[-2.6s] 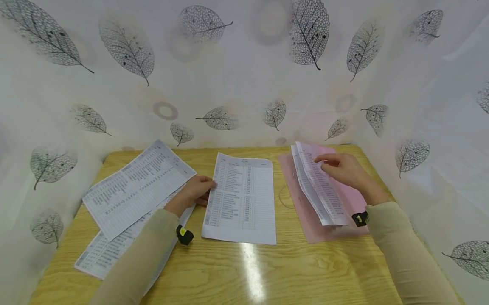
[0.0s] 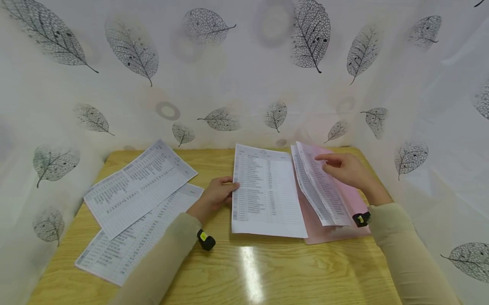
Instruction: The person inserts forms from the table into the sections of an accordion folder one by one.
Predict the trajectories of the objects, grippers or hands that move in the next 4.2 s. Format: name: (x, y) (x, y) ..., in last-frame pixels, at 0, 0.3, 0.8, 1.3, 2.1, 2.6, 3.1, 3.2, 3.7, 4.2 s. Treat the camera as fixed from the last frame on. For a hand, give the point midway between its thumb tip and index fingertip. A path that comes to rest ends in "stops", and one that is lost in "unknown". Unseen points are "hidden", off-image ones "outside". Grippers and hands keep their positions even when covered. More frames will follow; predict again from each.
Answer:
white printed form: (266, 191) (270, 190) (273, 190) (279, 193) (284, 192) (285, 190) (284, 191) (286, 191) (286, 190) (290, 194)
left hand: (239, 183) (243, 182) (246, 183) (255, 187) (259, 187) (261, 184) (261, 183) (262, 182) (262, 183) (271, 187)

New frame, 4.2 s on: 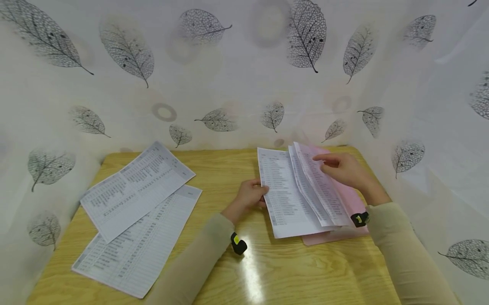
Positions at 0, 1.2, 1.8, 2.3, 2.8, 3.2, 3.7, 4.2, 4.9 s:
white printed form: (288, 194) (292, 198) (295, 198) (297, 196) (299, 195) (300, 194) (301, 192) (301, 192) (294, 196)
left hand: (269, 187) (273, 187) (280, 184) (284, 184) (288, 183) (291, 183) (293, 183) (292, 183) (282, 181)

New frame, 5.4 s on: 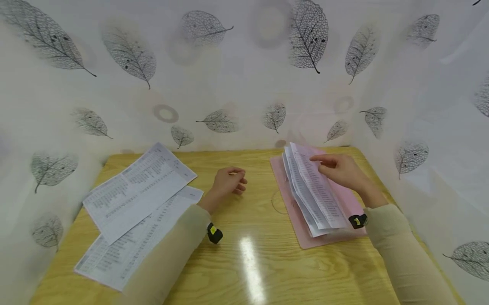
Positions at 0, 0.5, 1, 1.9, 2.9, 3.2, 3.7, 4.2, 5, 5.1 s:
white printed form: (139, 191) (139, 191) (139, 191) (139, 191) (147, 195) (151, 198) (150, 199) (144, 197) (147, 194) (148, 196)
left hand: (244, 173) (190, 169) (142, 165) (99, 167) (105, 176) (118, 182) (122, 189) (115, 184) (113, 188) (116, 189)

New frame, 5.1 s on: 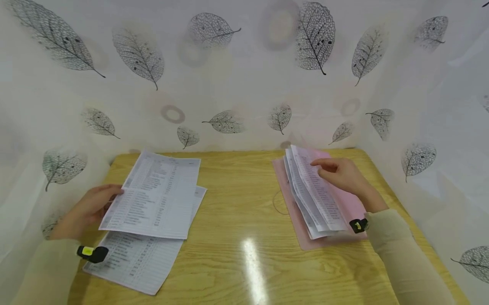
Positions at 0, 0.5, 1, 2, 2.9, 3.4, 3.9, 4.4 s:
white printed form: (155, 195) (166, 199) (175, 194) (229, 191) (254, 192) (261, 190) (269, 192) (278, 194)
left hand: (123, 188) (137, 199) (144, 195) (198, 192) (224, 189) (232, 188) (241, 190) (254, 194)

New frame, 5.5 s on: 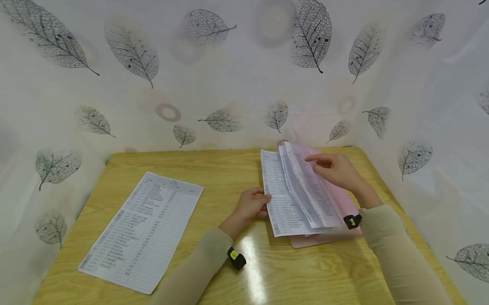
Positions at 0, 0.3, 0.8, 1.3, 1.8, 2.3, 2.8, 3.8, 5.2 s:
left hand: (271, 195) (267, 193) (274, 194) (282, 195) (287, 195) (291, 198) (280, 193) (210, 179) (122, 190)

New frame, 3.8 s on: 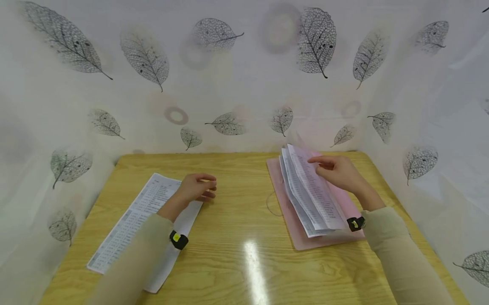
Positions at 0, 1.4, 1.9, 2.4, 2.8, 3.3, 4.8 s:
white printed form: (145, 227) (145, 227) (145, 227) (154, 233) (159, 226) (174, 215) (219, 198)
left hand: (215, 181) (130, 190) (131, 194) (138, 199) (136, 200) (142, 196) (189, 183)

